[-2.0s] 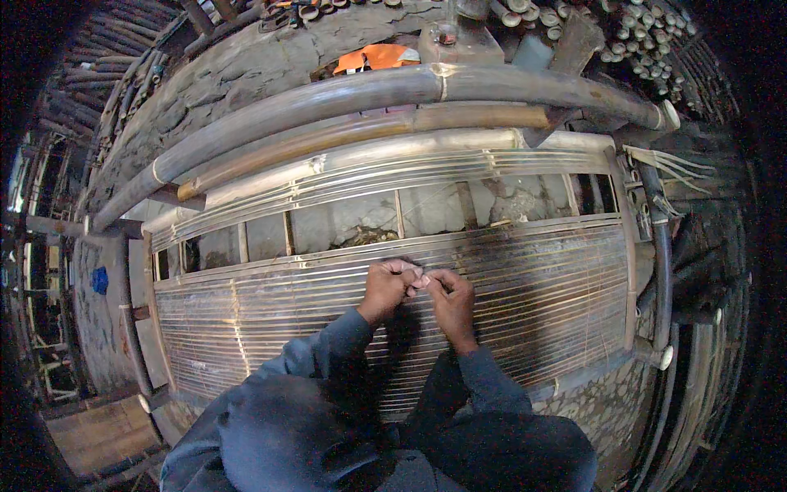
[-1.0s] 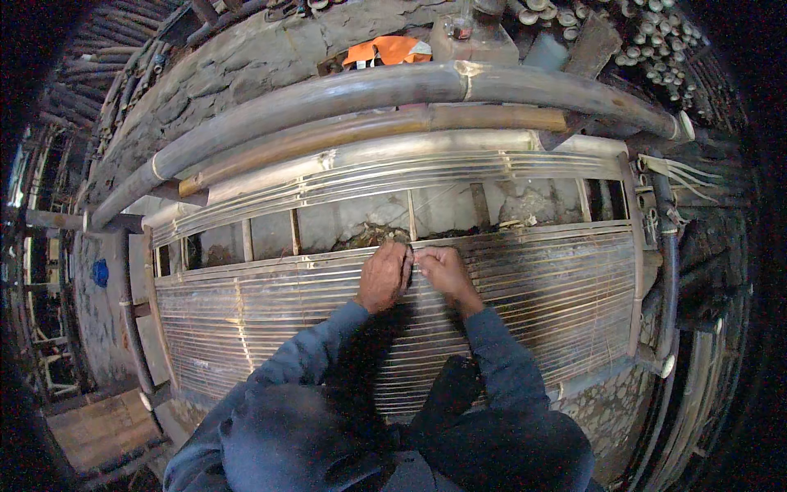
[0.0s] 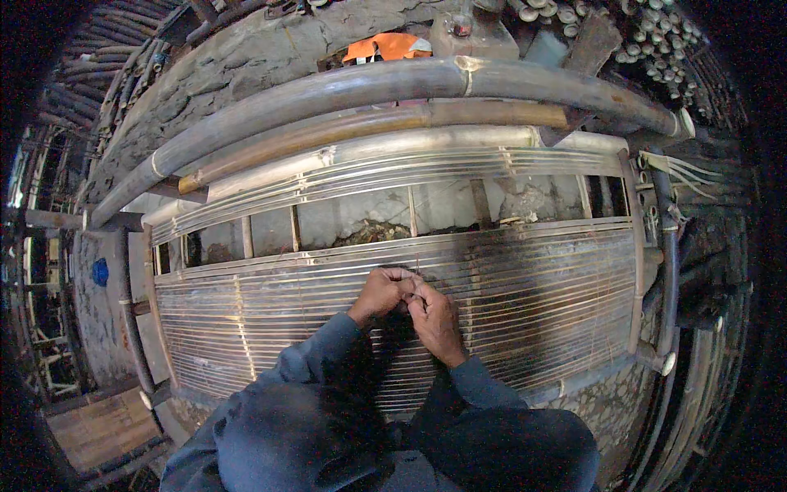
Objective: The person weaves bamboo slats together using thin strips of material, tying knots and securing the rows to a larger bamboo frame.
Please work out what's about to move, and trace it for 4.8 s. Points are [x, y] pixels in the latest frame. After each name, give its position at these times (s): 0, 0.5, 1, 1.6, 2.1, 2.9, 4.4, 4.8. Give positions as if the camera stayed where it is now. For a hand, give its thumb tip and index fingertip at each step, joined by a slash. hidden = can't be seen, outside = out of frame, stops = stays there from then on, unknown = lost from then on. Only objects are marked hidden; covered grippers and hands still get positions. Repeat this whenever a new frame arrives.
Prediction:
thin binding strip: [413, 284] [418, 250] [417, 256] [416, 258] [414, 260] [417, 290] [420, 286] [416, 249]
left hand: [412, 284]/[414, 289] [409, 253]/[415, 247] [410, 255]/[408, 254] [408, 261]/[411, 259] [408, 262]/[411, 262] [411, 295]/[409, 299] [420, 279]/[425, 283] [415, 252]/[416, 245]
right hand: [416, 297]/[414, 296] [429, 248]/[429, 252] [428, 256]/[422, 255] [425, 273]/[432, 256] [417, 260]/[417, 262] [440, 284]/[439, 284] [425, 296]/[424, 293] [422, 254]/[424, 252]

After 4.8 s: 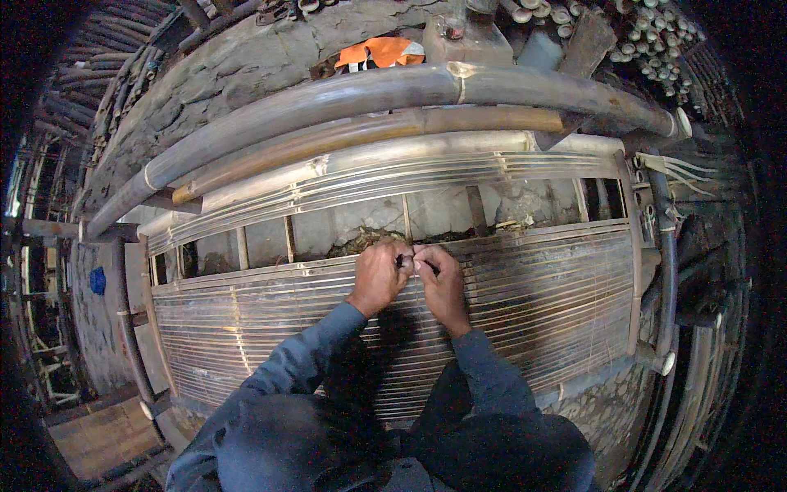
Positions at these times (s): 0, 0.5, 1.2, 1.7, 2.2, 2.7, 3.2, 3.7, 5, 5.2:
thin binding strip: [412, 257] [411, 256] [410, 269] [413, 289] [412, 280] [460, 288] [417, 252] [417, 245] [420, 277] [415, 258]
long thin bamboo slat: [409, 246] [409, 246] [409, 246] [409, 246] [409, 246] [405, 245] [408, 237] [409, 238] [407, 235] [409, 221]
left hand: [411, 261]/[411, 253] [404, 256]/[407, 253] [407, 267]/[411, 267] [410, 284]/[415, 287] [409, 279]/[413, 287] [392, 252]/[393, 245] [401, 243]/[392, 240] [403, 246]/[402, 237] [394, 239]/[395, 239] [399, 230]/[398, 233]
right hand: [418, 262]/[420, 260] [414, 256]/[414, 255] [418, 268]/[417, 267] [411, 306]/[412, 306] [419, 284]/[424, 268] [530, 323]/[523, 325] [450, 272]/[440, 257] [434, 245]/[437, 246] [442, 279]/[425, 273] [428, 266]/[420, 244]

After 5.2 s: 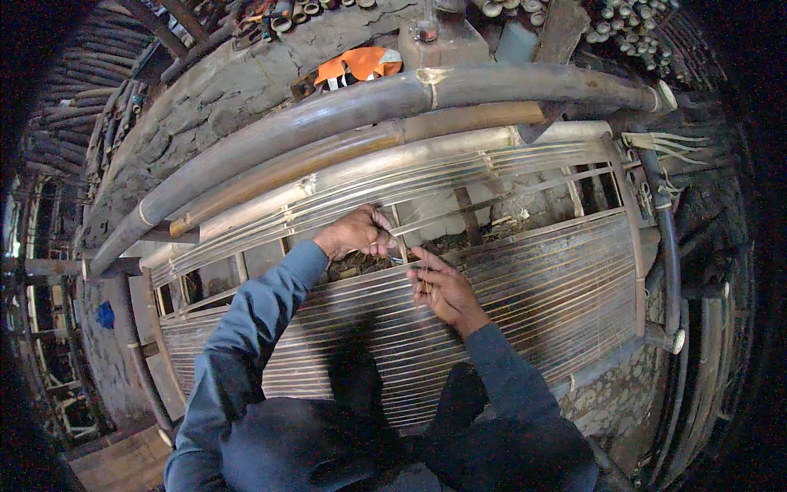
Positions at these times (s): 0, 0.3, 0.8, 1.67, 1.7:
thin binding strip: [409, 266] [397, 250] [411, 262] [505, 323] [504, 322]
left hand: [391, 240]/[389, 243] [392, 242]/[388, 246] [391, 246]/[393, 247] [366, 250]/[368, 235] [364, 252]/[365, 237]
right hand: [423, 272]/[413, 251] [395, 251]/[390, 242] [427, 271]/[429, 266] [606, 362]/[591, 377] [610, 361]/[593, 375]

